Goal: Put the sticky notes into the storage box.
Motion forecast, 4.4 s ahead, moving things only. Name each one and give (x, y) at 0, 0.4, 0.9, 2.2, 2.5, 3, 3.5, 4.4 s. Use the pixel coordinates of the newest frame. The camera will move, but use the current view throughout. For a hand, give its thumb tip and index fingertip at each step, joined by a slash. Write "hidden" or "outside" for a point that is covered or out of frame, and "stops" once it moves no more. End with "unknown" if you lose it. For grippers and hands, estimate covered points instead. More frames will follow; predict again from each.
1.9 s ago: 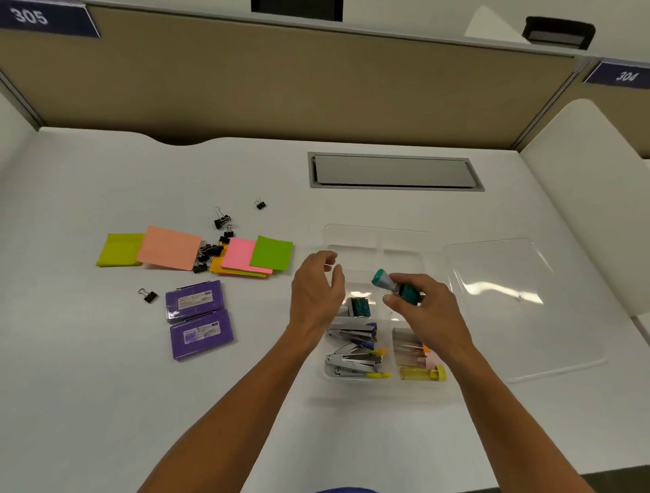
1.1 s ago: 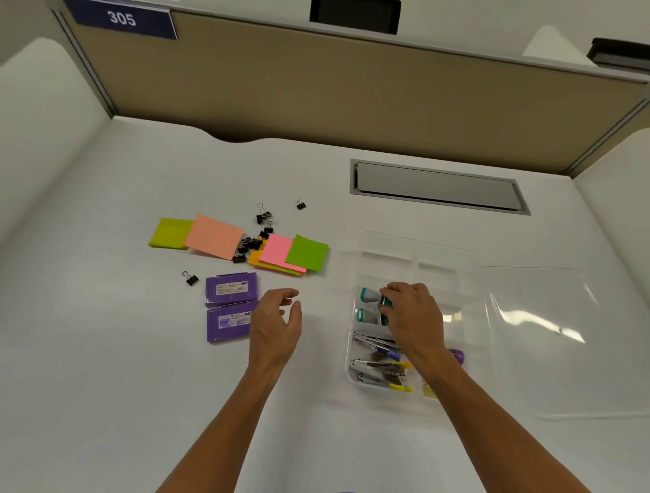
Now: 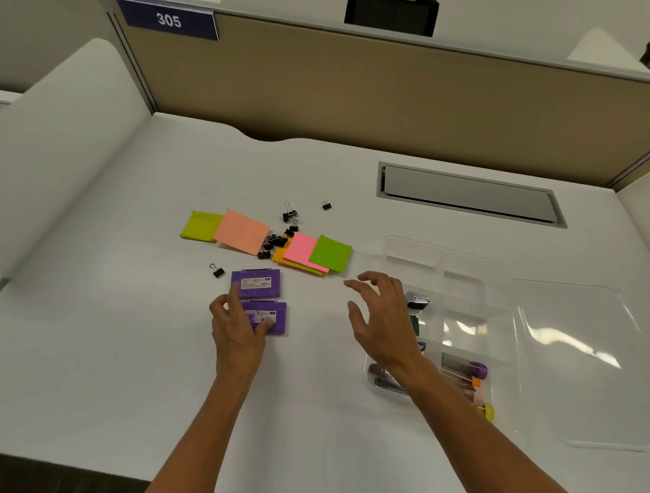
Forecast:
purple and grey flat case: (263, 317) (274, 321) (284, 323) (348, 300) (364, 300) (368, 314) (372, 310) (469, 318)
purple and grey flat case: (256, 283) (256, 283) (256, 283) (268, 284) (276, 289) (287, 313) (293, 315) (302, 322)
left hand: (273, 321)/(234, 289) (281, 324)/(243, 284) (290, 341)/(276, 294) (268, 302)/(260, 268) (283, 308)/(263, 271) (291, 313)/(292, 291) (291, 312)/(298, 294) (299, 312)/(305, 305)
right hand: (352, 305)/(348, 281) (310, 322)/(327, 275) (282, 340)/(288, 307) (325, 322)/(348, 270) (357, 307)/(352, 281) (382, 309)/(347, 306) (353, 333)/(380, 284) (464, 338)/(480, 302)

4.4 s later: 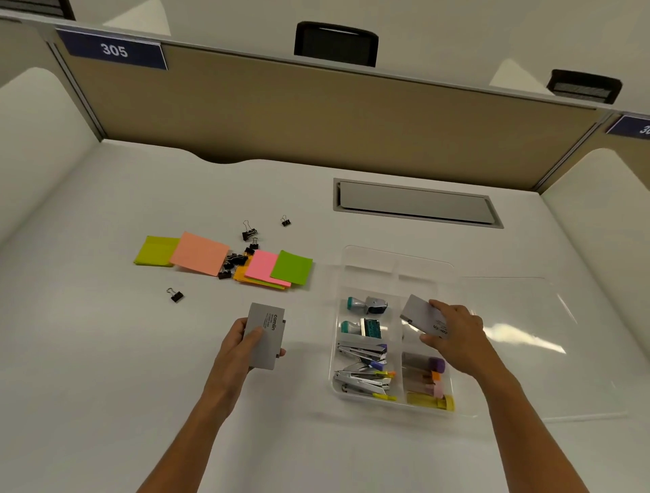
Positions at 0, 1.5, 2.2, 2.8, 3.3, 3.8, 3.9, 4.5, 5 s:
purple and grey flat case: (425, 316) (407, 335) hidden hidden hidden hidden hidden hidden hidden
purple and grey flat case: (264, 335) (309, 342) (410, 319) (424, 326) stops
left hand: (261, 327)/(267, 320) (312, 346)/(312, 327) (344, 340)/(345, 326) (348, 370)/(359, 349) (344, 374)/(360, 357) (342, 375)/(359, 360) (341, 375)/(358, 360) (311, 361)/(328, 351) (290, 353)/(303, 340)
right hand: (422, 335)/(432, 300) (384, 333)/(382, 314) (433, 322)/(443, 296) (440, 333)/(447, 306) (428, 328)/(437, 310) (364, 320)/(366, 300) (352, 319)/(353, 300) (331, 319)/(328, 298) (313, 316)/(310, 295)

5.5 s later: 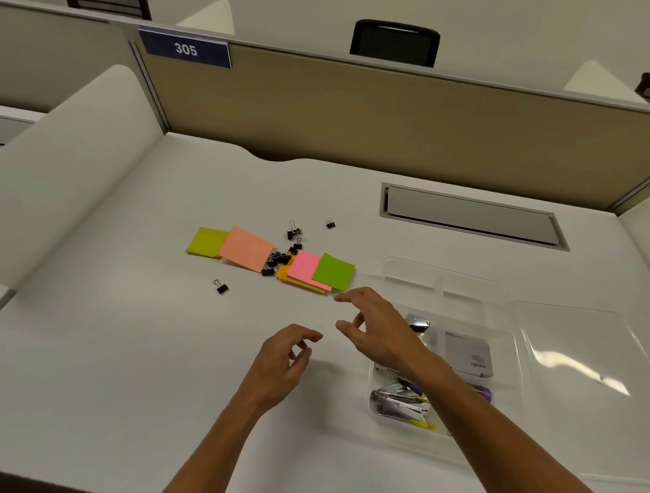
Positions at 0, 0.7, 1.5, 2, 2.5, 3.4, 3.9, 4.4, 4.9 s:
peach and yellow-green sticky notes: (244, 249) (244, 249) (248, 249) (235, 240) (217, 245) (213, 253) (237, 267) (306, 279) (336, 284)
pink and green sticky notes: (323, 270) (323, 270) (312, 265) (311, 265) (309, 262) (326, 268) (373, 272) (421, 272) (408, 288)
left hand: (309, 350)/(322, 338) (246, 276)/(243, 259) (254, 252)/(219, 230) (231, 239)/(226, 237) (213, 242)/(204, 245) (213, 258)/(193, 240) (222, 272)/(220, 262) (289, 273)/(288, 267) (315, 277)/(315, 277)
right hand: (336, 321)/(333, 295) (336, 282)/(338, 250) (319, 283)/(329, 252) (319, 285)/(325, 250) (318, 285)/(318, 250) (332, 273)/(338, 266) (384, 269)/(381, 259) (431, 271)/(422, 257) (416, 284)/(407, 273)

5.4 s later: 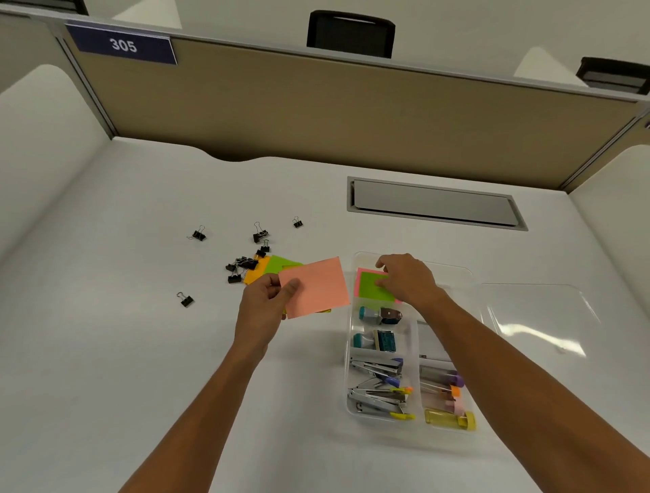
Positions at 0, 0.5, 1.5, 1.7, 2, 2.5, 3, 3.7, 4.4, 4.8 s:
peach and yellow-green sticky notes: (314, 288) (356, 281) (387, 279) (383, 280) (375, 295) stops
green and orange sticky notes: (278, 265) (278, 265) (286, 271) (286, 274) (290, 293) (278, 325) (275, 323) (294, 303) (353, 276) (389, 261)
orange and pink sticky notes: (255, 272) (255, 272) (262, 265) (261, 268) (265, 285) (271, 310) (260, 322) (279, 322) (281, 324) (269, 305)
left hand: (295, 278)/(293, 283) (334, 272)/(328, 279) (293, 297)/(278, 276) (294, 302)/(279, 276) (292, 321)/(280, 295) (277, 334)/(268, 302) (262, 329)/(246, 310) (290, 319)/(252, 319) (282, 328)/(255, 313) (265, 302)/(259, 293)
right hand: (374, 279)/(379, 266) (368, 255)/(365, 264) (399, 276)/(407, 262) (389, 273)/(417, 245) (355, 273)/(369, 237) (280, 345)/(284, 288) (264, 340)/(285, 284) (293, 321)/(313, 267) (340, 289)/(371, 244) (376, 277)/(404, 230)

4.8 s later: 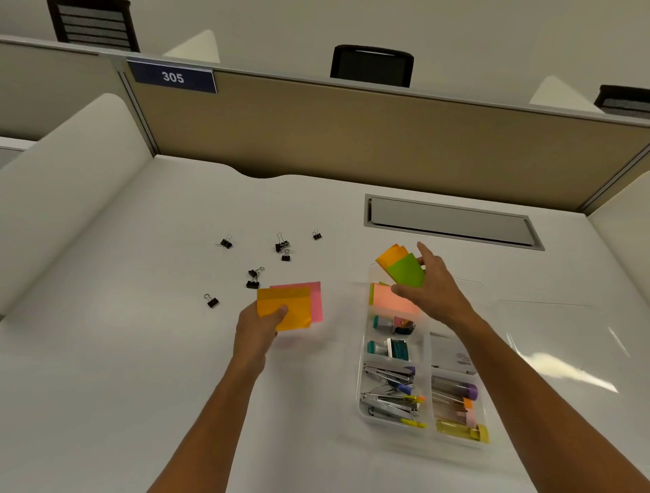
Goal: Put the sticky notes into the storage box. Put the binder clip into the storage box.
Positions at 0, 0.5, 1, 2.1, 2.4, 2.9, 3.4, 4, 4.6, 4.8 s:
green and orange sticky notes: (402, 266) (399, 271) (392, 285) (403, 294) (403, 294) hidden hidden hidden hidden hidden
orange and pink sticky notes: (289, 306) (312, 274) (322, 271) (351, 276) (379, 281) (399, 294) (400, 296) (392, 294) stops
left hand: (285, 305)/(280, 296) (300, 278)/(299, 271) (310, 271)/(308, 265) (336, 269)/(338, 264) (364, 270)/(368, 269) (389, 287)/(380, 294) (384, 291)/(378, 287) (349, 299)/(351, 282) (268, 310)/(238, 288) (277, 300)/(243, 280)
right hand: (390, 286)/(418, 243) (394, 295)/(407, 242) (394, 307)/(392, 257) (410, 288)/(408, 266) (423, 301)/(425, 280) (418, 304)/(432, 273) (413, 305)/(426, 273) (379, 300)/(390, 269) (317, 306)/(329, 269) (306, 306)/(319, 266)

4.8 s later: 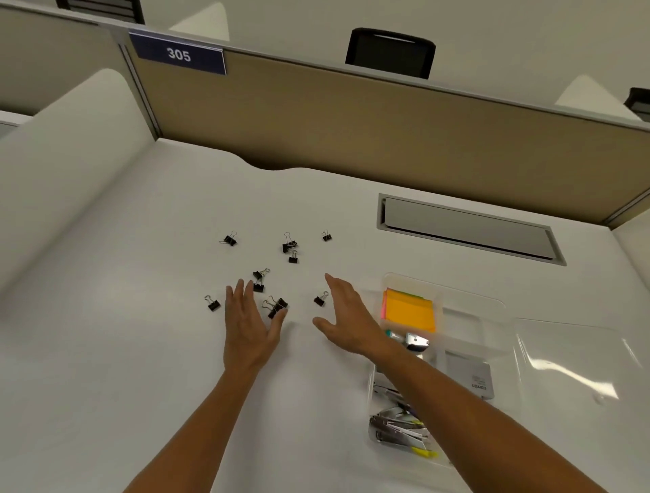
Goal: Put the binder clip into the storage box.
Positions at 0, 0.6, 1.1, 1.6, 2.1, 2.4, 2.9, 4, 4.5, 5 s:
bunch of black binder clips: (277, 307) (279, 301) (278, 301) (279, 303) (278, 301) (279, 316) (274, 336) (276, 336) (264, 337) (265, 349)
black binder clip: (289, 245) (289, 245) (289, 245) (288, 271) stops
black binder clip: (292, 259) (292, 259) (286, 256) (295, 284) (295, 283) (278, 293) (279, 293) hidden (322, 280) hidden
left hand: (283, 308)/(247, 284) (287, 296)/(264, 272) (282, 296)/(275, 287) (280, 296)/(272, 304) (279, 298)/(271, 300) (283, 310)/(271, 318) (278, 332)/(273, 333) (281, 327)/(270, 340) (272, 323)/(267, 334) (280, 349)/(266, 337)
right hand: (314, 316)/(330, 274) (290, 291)/(307, 260) (284, 268)/(288, 253) (288, 277)/(292, 270) (299, 299)/(300, 288) (300, 308)/(308, 311) (287, 312)/(289, 291) (286, 299)/(303, 313) (302, 277)/(312, 287) (307, 323)/(318, 301)

